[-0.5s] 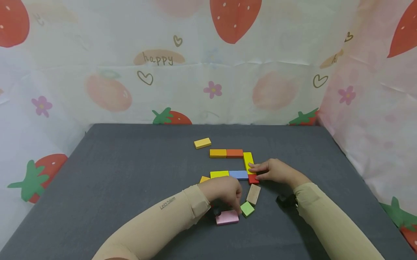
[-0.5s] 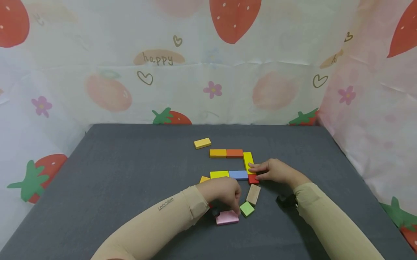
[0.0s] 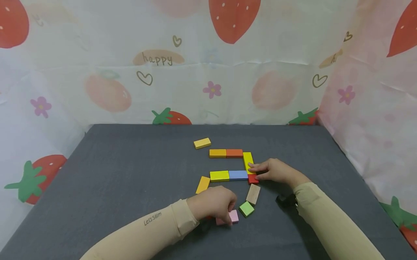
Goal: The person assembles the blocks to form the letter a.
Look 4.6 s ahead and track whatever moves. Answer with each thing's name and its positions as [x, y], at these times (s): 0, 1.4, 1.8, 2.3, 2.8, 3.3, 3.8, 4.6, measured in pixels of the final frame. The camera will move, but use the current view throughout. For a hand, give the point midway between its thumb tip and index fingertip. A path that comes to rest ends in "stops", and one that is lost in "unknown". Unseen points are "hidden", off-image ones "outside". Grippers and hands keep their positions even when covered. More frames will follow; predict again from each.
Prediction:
long red block: [208, 217] [207, 208] [205, 208] [207, 211] stops
left hand: [227, 212] [210, 203] [203, 202] [206, 204] [203, 186] [202, 179] [202, 181] [197, 155]

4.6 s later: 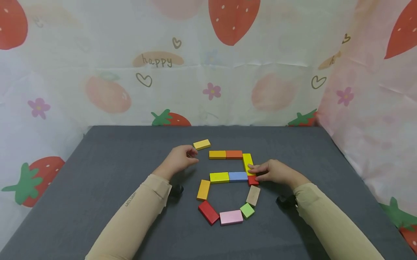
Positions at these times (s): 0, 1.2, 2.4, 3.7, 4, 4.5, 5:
pale yellow block: [202, 144] [202, 145] [259, 188] [268, 211] stops
left hand: [197, 156] [197, 145] [248, 183] [255, 203] [255, 201] [254, 196] [230, 167]

